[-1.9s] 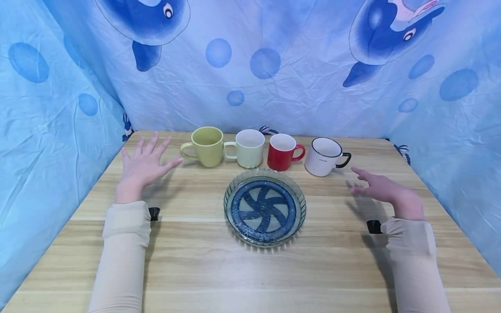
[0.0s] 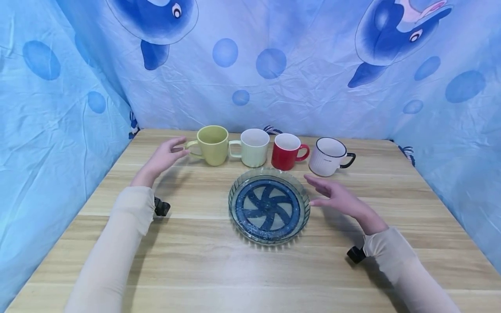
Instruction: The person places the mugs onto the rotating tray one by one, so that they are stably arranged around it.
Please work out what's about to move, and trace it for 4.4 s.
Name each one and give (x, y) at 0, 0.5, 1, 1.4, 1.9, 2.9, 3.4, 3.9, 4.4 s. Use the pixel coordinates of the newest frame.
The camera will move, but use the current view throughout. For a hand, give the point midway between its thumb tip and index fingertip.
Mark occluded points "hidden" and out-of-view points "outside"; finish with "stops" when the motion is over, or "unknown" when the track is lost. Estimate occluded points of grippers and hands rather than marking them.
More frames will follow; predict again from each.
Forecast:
yellow-green mug: (213, 145) (213, 145) (213, 145) (212, 145) (212, 146) (212, 148) (213, 157) (214, 154) (237, 159)
left hand: (182, 143) (188, 142) (187, 143) (187, 143) (187, 147) (186, 150) (183, 154) (183, 153) (206, 156)

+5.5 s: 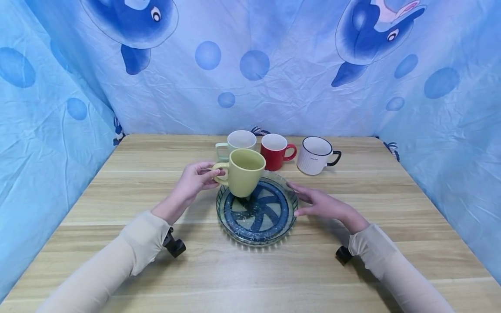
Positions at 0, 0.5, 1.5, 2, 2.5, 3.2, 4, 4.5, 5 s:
left hand: (214, 169) (214, 171) (215, 184) (216, 186) (218, 184) (215, 181) (217, 179) (216, 179) (210, 172)

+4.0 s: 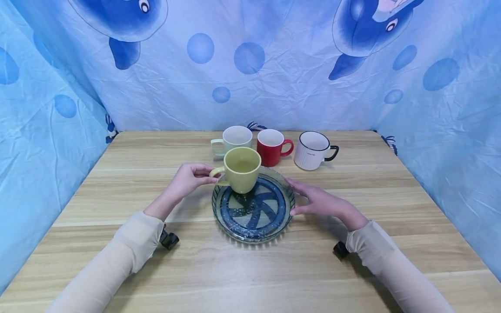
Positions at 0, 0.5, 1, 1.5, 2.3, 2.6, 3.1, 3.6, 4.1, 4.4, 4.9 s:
yellow-green mug: (242, 170) (241, 169) (267, 171) stops
left hand: (212, 177) (211, 177) (205, 170) (200, 150) (204, 142) (207, 143) (208, 143) (209, 144) stops

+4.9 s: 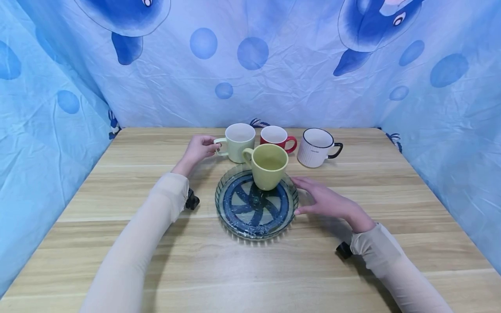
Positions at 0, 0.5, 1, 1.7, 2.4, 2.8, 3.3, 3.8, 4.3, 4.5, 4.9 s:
pale mint mug: (240, 143) (239, 143) (235, 144) (230, 141) (232, 152) (235, 162) (236, 165) (237, 173) (238, 179) stops
left hand: (215, 143) (213, 142) (208, 142) (200, 141) (201, 151) (202, 159) (204, 165) (204, 171) (205, 176) (205, 175) (205, 171)

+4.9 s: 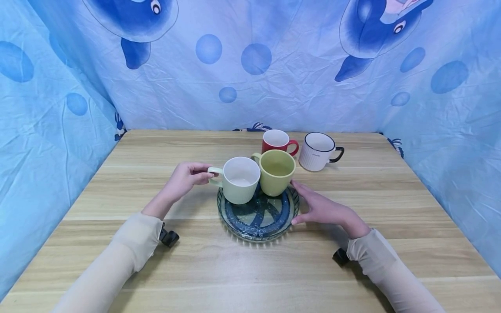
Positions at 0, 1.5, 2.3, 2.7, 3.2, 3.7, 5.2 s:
left hand: (209, 173) (235, 159) (240, 157) (241, 156) (230, 155) (223, 155) (227, 184)

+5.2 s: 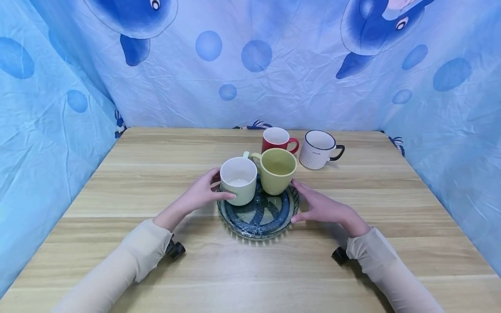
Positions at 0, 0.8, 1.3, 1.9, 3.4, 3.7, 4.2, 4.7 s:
left hand: (227, 182) (225, 179) (227, 178) (221, 184) (216, 189) stops

